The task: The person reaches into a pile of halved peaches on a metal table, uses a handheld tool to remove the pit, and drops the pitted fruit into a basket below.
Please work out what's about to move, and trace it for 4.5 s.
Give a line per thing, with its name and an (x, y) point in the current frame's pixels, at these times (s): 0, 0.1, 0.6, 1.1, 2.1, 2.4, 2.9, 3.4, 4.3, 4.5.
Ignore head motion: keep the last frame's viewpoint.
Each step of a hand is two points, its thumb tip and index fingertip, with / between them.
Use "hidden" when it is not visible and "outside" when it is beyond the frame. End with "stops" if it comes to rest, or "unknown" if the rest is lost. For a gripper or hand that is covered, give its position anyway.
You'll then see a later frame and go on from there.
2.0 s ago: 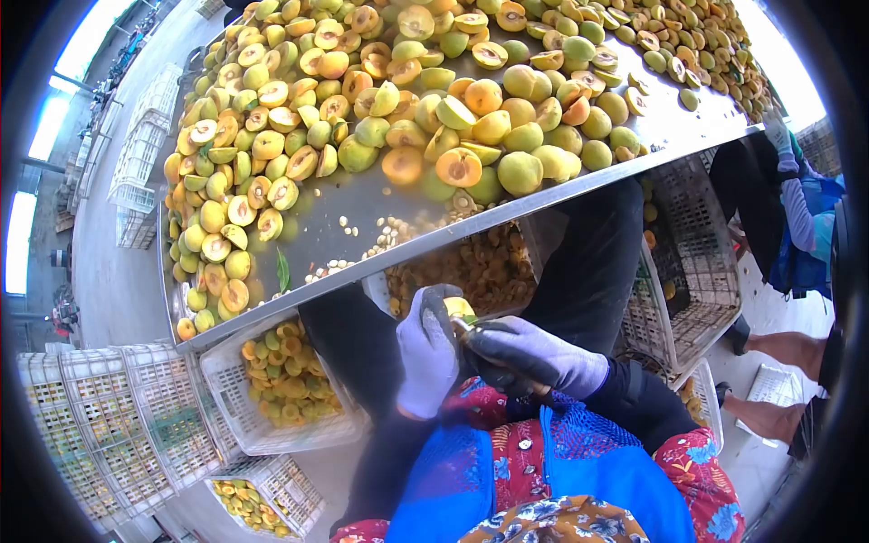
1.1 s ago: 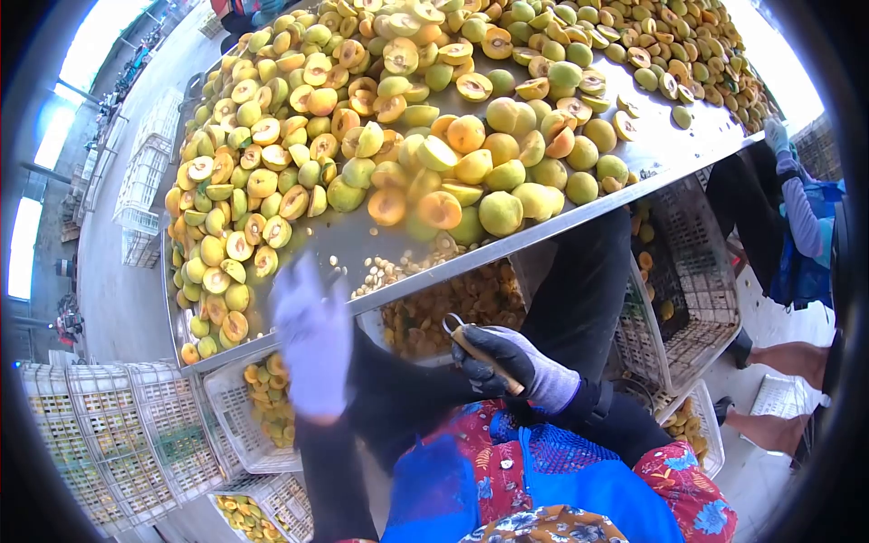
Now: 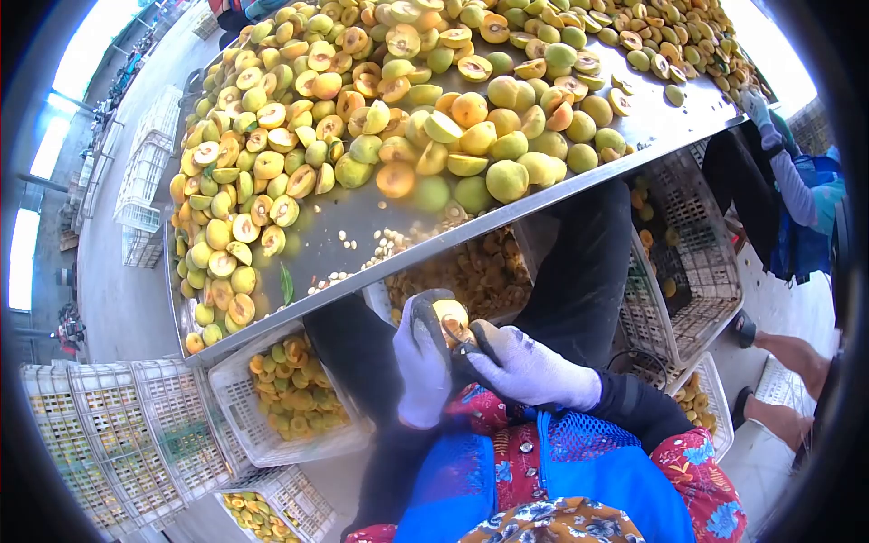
wooden-handled pitting tool: (468, 345) (472, 345) (475, 348) (506, 364) (501, 310) (498, 312) (470, 320) (450, 324) (478, 344) (466, 341)
orange peach half: (451, 319) (449, 320) (458, 321) (469, 327) hidden hidden hidden hidden hidden hidden
orange peach half: (395, 179) (395, 179) (395, 179) (395, 179) (395, 179) (396, 205) (407, 323) (414, 328) (429, 305) (423, 298)
left hand: (419, 307)/(443, 298) (422, 309)/(444, 301) (430, 314)/(447, 304) (444, 317)/(471, 310) (385, 184)/(360, 180) (399, 205)/(384, 190) (372, 311)/(399, 296) (422, 331)/(406, 305) (401, 293)/(423, 280) (406, 286)/(424, 279)
right hand: (468, 357)/(473, 347) (470, 357)/(470, 353) (470, 350)/(474, 364) (485, 338)/(484, 369) (492, 286)/(468, 299) (489, 293)/(473, 306) (470, 330)/(469, 283) (459, 336)/(463, 327) (455, 307)/(458, 351) (440, 308)/(438, 350)

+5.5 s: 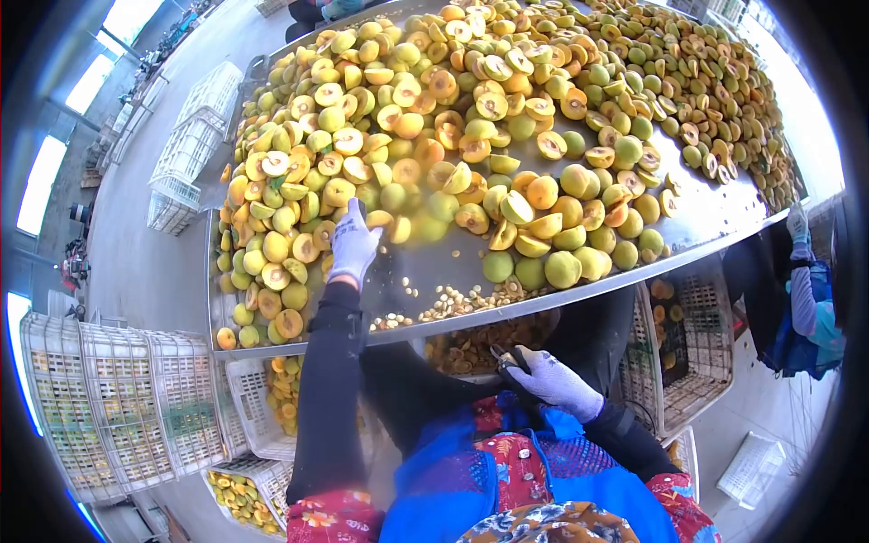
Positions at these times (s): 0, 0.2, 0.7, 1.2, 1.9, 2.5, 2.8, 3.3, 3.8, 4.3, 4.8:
wooden-handled pitting tool: (506, 360) (495, 343) (495, 333) (479, 373) (507, 396) (512, 388) (506, 381) (464, 362) (473, 369) (479, 371) (510, 392)
yellow peach half: (379, 221) (381, 258) (466, 345) (462, 361) (477, 356) (431, 372) hidden hidden hidden hidden hidden
yellow-orange peach half: (399, 229) (399, 262) (399, 237) stops
yellow peach half: (333, 268) (333, 268) (333, 268) (333, 268) (333, 268) (333, 268) (333, 268) (429, 332) (461, 347) (466, 349) (493, 358)
left hand: (380, 228)/(356, 205) (388, 269)/(369, 248) (463, 354)/(459, 326) (436, 344)/(457, 337) (464, 354)/(468, 337) (417, 366)/(409, 351) (316, 299)/(296, 298) (414, 324)/(416, 315) (437, 344)/(447, 332) (437, 344)/(449, 333) (471, 347)/(495, 343)
right hand: (506, 369)/(507, 355) (494, 360)/(499, 339) (482, 357)/(490, 342) (483, 390)/(494, 371) (490, 370)/(489, 401) (503, 363)/(481, 385) (494, 360)/(489, 382) (472, 377)/(480, 363) (473, 381)/(472, 380) (478, 389)/(489, 374) (503, 365)/(502, 397)

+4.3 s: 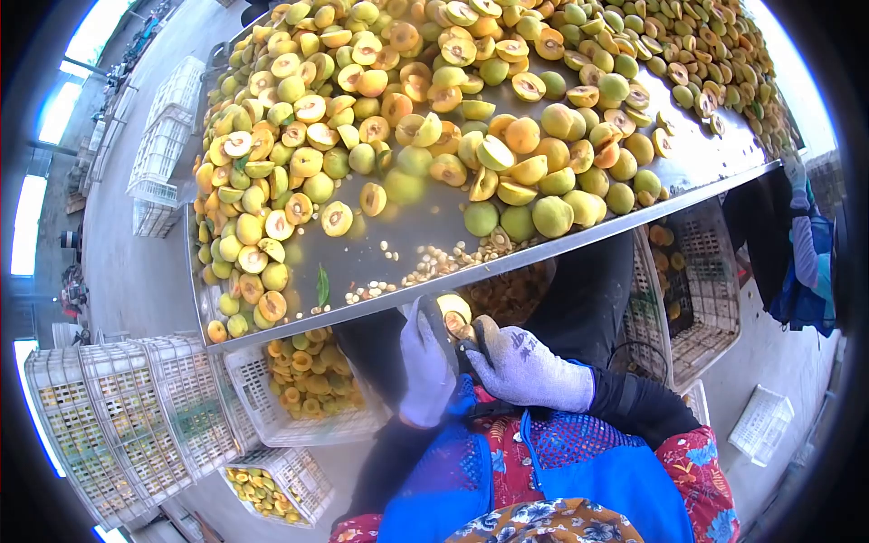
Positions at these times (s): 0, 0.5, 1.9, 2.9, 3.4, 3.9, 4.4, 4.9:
wooden-handled pitting tool: (467, 337) (503, 359) (473, 328) (517, 359) (511, 340) (477, 315) (473, 331) (518, 353)
yellow-orange peach half: (372, 198) (372, 198) (372, 198) (372, 198) (372, 198) (421, 264) (460, 313) (479, 315)
yellow peach half: (454, 312) (474, 323) hidden hidden hidden hidden hidden hidden
yellow peach half: (335, 219) (335, 219) (451, 315) (490, 325) hidden hidden hidden hidden
left hand: (419, 311)/(433, 297) (451, 311)/(480, 304) (427, 301)/(436, 291) (463, 317)/(476, 300) (320, 275)/(295, 252) (419, 259)/(422, 249) (432, 300)/(444, 293) (458, 304)/(478, 295)
right hand: (467, 357)/(479, 339) (493, 328)/(494, 365) (475, 348)/(487, 334) (501, 332)/(503, 368) (498, 318)/(496, 338) (484, 328)/(487, 325) (477, 356)/(477, 335) (502, 321)/(502, 358)

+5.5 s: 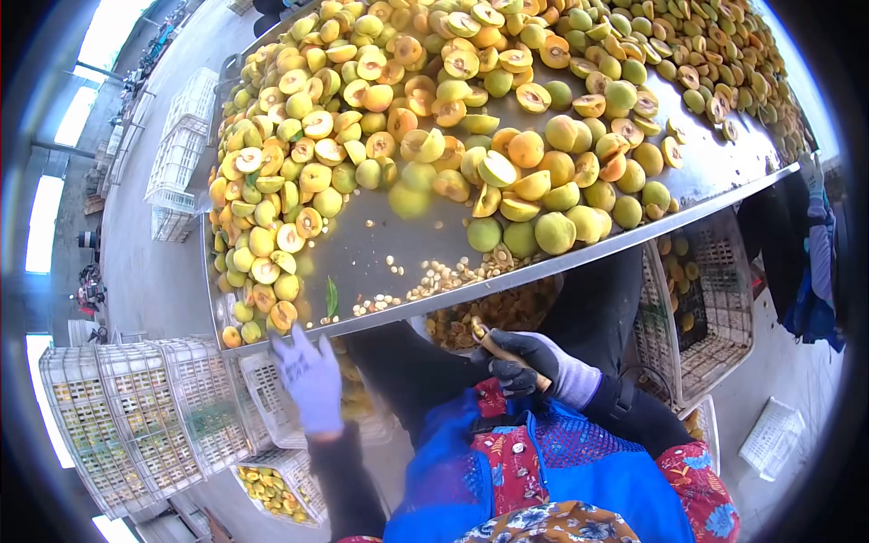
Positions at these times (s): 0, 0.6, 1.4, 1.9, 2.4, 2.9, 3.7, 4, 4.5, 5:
wooden-handled pitting tool: (506, 356) (490, 344) (481, 352) (490, 357) (520, 381) (525, 385) (523, 357) (506, 320) (473, 349) (510, 377)
yellow-green peach half: (418, 176) (434, 280) (461, 332) (469, 333) (489, 334) (495, 341) hidden hidden hidden hidden
green peach half: (407, 200) (407, 200) (407, 200) (407, 200) (407, 200) (407, 200) (430, 249) (441, 272) (461, 329) (479, 339)
left hand: (324, 329)/(299, 317) (408, 258)/(430, 252) (437, 324)/(441, 309) (456, 337)/(453, 319) (474, 331)/(476, 313) (476, 339)/(486, 321) (427, 198)/(407, 177) (411, 242)/(444, 247) (436, 314)/(446, 304) (458, 324)/(484, 326)
right hand: (499, 331)/(488, 357) (494, 359)/(496, 350) (480, 369)/(489, 355) (490, 367)/(495, 384) (507, 351)/(506, 383) (508, 358)/(514, 389) (512, 330)/(500, 356) (507, 333)/(507, 334) (471, 373)/(481, 358) (498, 350)/(496, 385)

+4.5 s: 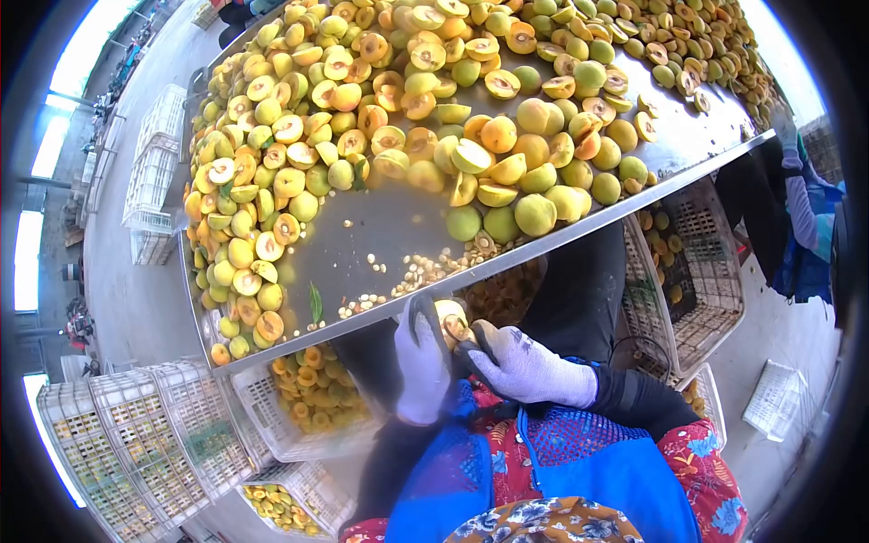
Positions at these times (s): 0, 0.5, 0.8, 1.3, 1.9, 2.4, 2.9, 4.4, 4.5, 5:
wooden-handled pitting tool: (464, 338) (506, 362) (516, 349) (522, 343) (472, 324) (473, 340) (506, 364) (503, 307) (511, 302) (485, 315)
green peach half: (449, 320) (471, 328) (397, 344) hidden hidden hidden hidden hidden hidden hidden
yellow-orange peach half: (425, 176) (425, 176) (425, 176) (435, 174) (450, 312) (448, 317) (469, 318) hidden hidden hidden
green peach half: (463, 223) (463, 223) (463, 223) (463, 223) (463, 223) (463, 223) (463, 223) (463, 223) (463, 223) (449, 295)
left hand: (423, 306)/(432, 296) (447, 314)/(474, 314) (378, 333)/(376, 323) (429, 196)/(421, 161) (415, 288)/(449, 290) (432, 315)/(434, 302) (452, 315)/(461, 305) (412, 275)/(407, 249) (458, 245)/(465, 211) (450, 292)/(460, 269)
right hand: (465, 362)/(474, 347) (490, 337)/(493, 372) (500, 322)/(501, 359) (506, 319)/(496, 345) (477, 344)/(489, 327) (471, 350)/(475, 353) (484, 329)/(488, 364) (495, 323)/(505, 325) (504, 320)/(513, 319) (495, 337)/(499, 312)

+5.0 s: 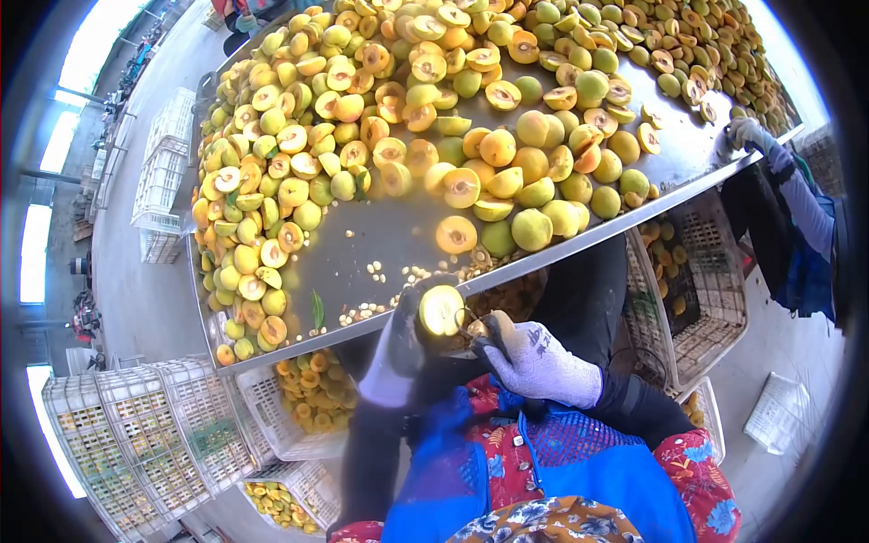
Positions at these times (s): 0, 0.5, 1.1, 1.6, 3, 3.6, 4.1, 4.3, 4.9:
wooden-handled pitting tool: (475, 330) (466, 343) (463, 336) (460, 330) (474, 367) (469, 369) (465, 371) (460, 369) (467, 377)
green peach half: (441, 310) (442, 332) (447, 314) (390, 330) (441, 346) (456, 346) (450, 353) stops
left hand: (441, 307)/(452, 285) (409, 318)/(437, 311) (451, 328)/(425, 304) (395, 335)/(374, 317) (423, 336)/(424, 327) (434, 335)/(444, 327) (422, 335)/(447, 333) (417, 342)/(440, 334) (427, 348)/(436, 339)
right hand: (484, 351)/(490, 328) (473, 369)/(481, 344) (475, 343)/(462, 341) (464, 347)/(463, 325) (458, 396)/(474, 383) (477, 403)/(475, 381) (466, 391)/(481, 369) (459, 389)/(477, 369) (457, 384)/(467, 390)

